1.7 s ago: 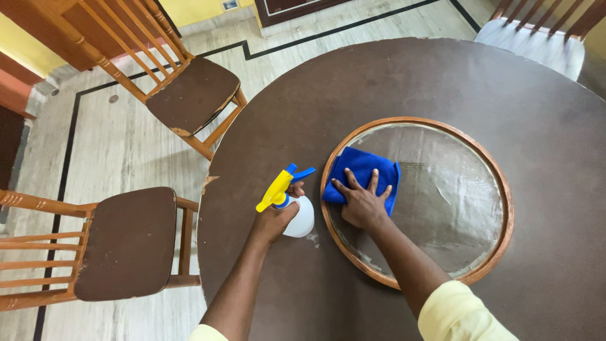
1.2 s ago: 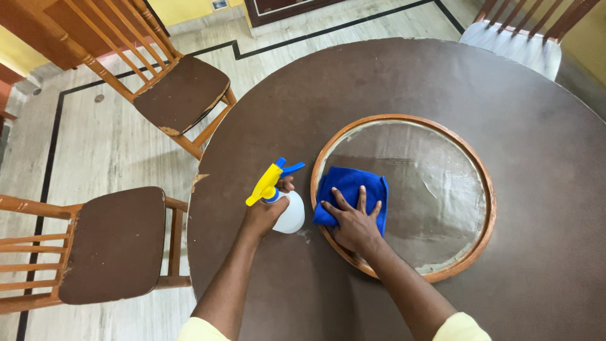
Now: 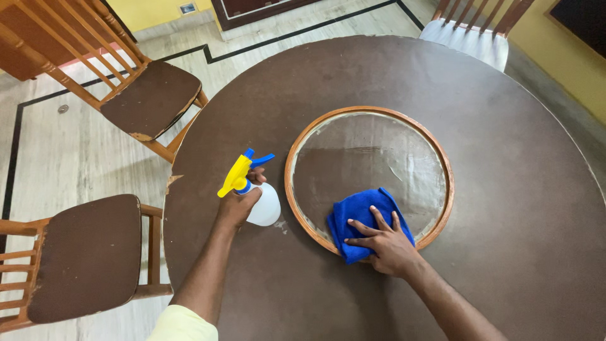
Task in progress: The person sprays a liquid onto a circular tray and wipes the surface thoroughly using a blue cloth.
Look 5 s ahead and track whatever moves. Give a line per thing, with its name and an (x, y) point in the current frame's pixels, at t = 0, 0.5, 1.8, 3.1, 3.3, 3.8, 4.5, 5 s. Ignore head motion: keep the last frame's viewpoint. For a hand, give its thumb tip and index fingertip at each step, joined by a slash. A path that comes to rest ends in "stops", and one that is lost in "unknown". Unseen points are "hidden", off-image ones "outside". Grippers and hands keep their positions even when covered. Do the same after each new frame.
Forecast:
blue cleaning cloth: (369, 223) (402, 222) (441, 196) (470, 115) (429, 134) (420, 140) (387, 135) (356, 141)
right hand: (369, 261)/(345, 243) (412, 257)/(384, 247) (438, 219)/(427, 202) (475, 125)/(476, 108) (426, 145)/(440, 119) (396, 159)/(406, 132) (365, 158)/(365, 135) (336, 167)/(331, 137)

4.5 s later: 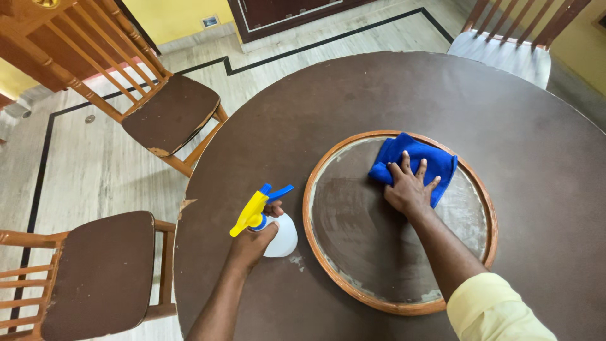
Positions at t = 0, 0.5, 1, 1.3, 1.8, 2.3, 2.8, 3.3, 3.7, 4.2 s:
blue cleaning cloth: (414, 166) (380, 172) (365, 169) (377, 160) (400, 153) (420, 162) (436, 182) (453, 204) (452, 223) (428, 247)
right hand: (389, 190)/(389, 164) (357, 199)/(352, 167) (351, 198)/(336, 169) (366, 187)/(350, 161) (391, 179)/(375, 154) (414, 189)/(398, 164) unknown

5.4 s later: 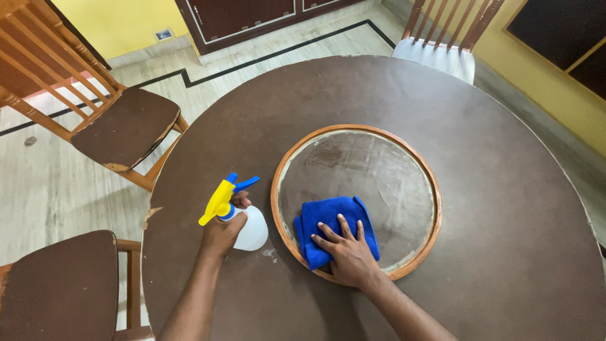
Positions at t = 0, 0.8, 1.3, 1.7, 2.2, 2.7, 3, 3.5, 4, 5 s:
blue cleaning cloth: (336, 229) (416, 159) (392, 159) (363, 156) (335, 151) (348, 143) (356, 142) (383, 151) (398, 162) (400, 206)
right hand: (325, 263)/(313, 236) (428, 162)/(426, 143) (368, 170)/(375, 143) (341, 173)/(343, 146) (328, 180)/(310, 153) (346, 168)/(328, 145) (356, 166)/(337, 144) (382, 175)/(362, 152) (394, 187)/(380, 160) (391, 233)/(379, 203)

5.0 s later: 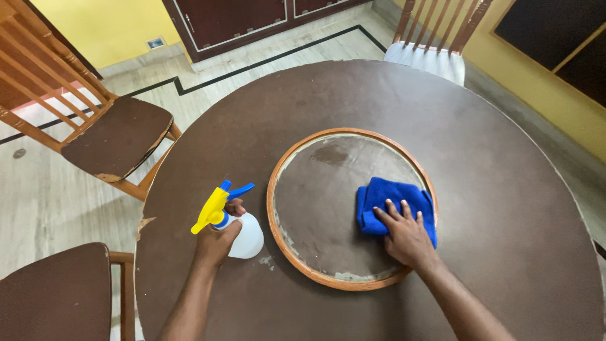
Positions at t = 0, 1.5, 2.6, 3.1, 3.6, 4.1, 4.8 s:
white spray bottle with yellow and blue trigger head: (232, 223) (231, 234) (231, 260) (239, 292) outside outside outside
blue cleaning cloth: (397, 210) (383, 258) (434, 318) outside outside outside outside
left hand: (239, 224)/(238, 205) (248, 223)/(236, 218) (242, 247)/(221, 212) (249, 271)/(229, 242) outside outside outside
right hand: (389, 238)/(376, 208) (402, 262)/(385, 247) (462, 320)/(441, 302) outside/(467, 326) outside outside outside

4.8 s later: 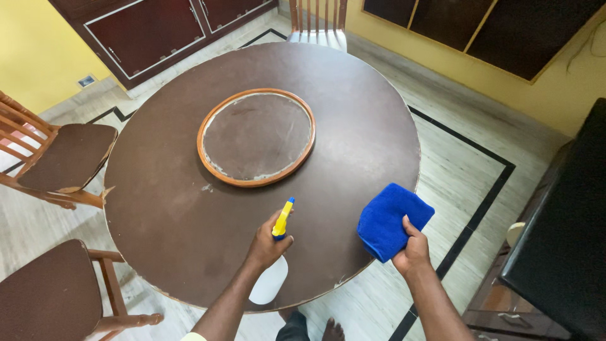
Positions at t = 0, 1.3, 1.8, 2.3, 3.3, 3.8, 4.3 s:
white spray bottle with yellow and blue trigger head: (273, 256) (244, 267) (245, 267) (249, 267) (271, 284) (265, 290) (246, 283)
blue cleaning cloth: (393, 221) (384, 246) (390, 249) (394, 252) (411, 266) (410, 270) (398, 271)
left hand: (290, 238)/(291, 210) (262, 249)/(269, 224) (263, 246)/(266, 224) (266, 246)/(272, 224) (294, 269)/(302, 242) (292, 278)/(301, 250) (266, 265)/(270, 239)
right hand: (406, 216)/(395, 211) (398, 245)/(391, 236) (404, 248)/(396, 239) (410, 252)/(404, 241) (426, 268)/(418, 256) (427, 272)/(418, 263) (414, 272)/(407, 261)

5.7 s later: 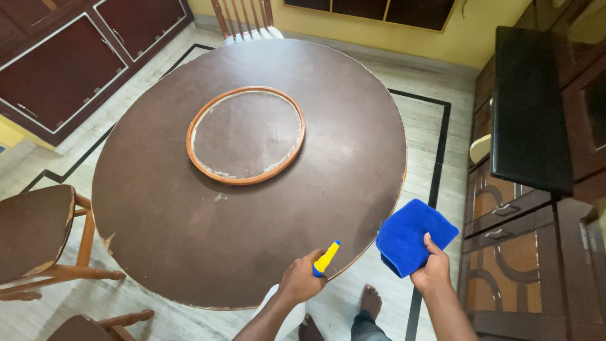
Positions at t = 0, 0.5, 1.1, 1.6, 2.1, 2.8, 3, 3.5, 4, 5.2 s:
white spray bottle with yellow and blue trigger head: (295, 292) (290, 291) (266, 287) (268, 297) (276, 314) outside outside outside outside (242, 254)
blue cleaning cloth: (415, 237) (419, 238) (413, 237) (409, 238) (406, 240) (425, 261) (425, 268) (426, 275) (430, 281) (397, 242)
left hand: (321, 276)/(323, 249) (308, 273)/(306, 249) (278, 259)/(273, 239) (280, 264)/(271, 240) (289, 292)/(287, 267) (314, 335)/(310, 300) outside/(309, 307) outside/(311, 319) outside/(310, 312) (255, 242)/(241, 215)
right hand: (428, 234)/(420, 229) (433, 236)/(425, 230) (425, 235)/(419, 232) (421, 236)/(414, 230) (419, 237)/(411, 230) (439, 259)/(429, 251) (439, 265)/(429, 259) (439, 272)/(428, 264) (445, 278)/(434, 271) (409, 241)/(403, 235)

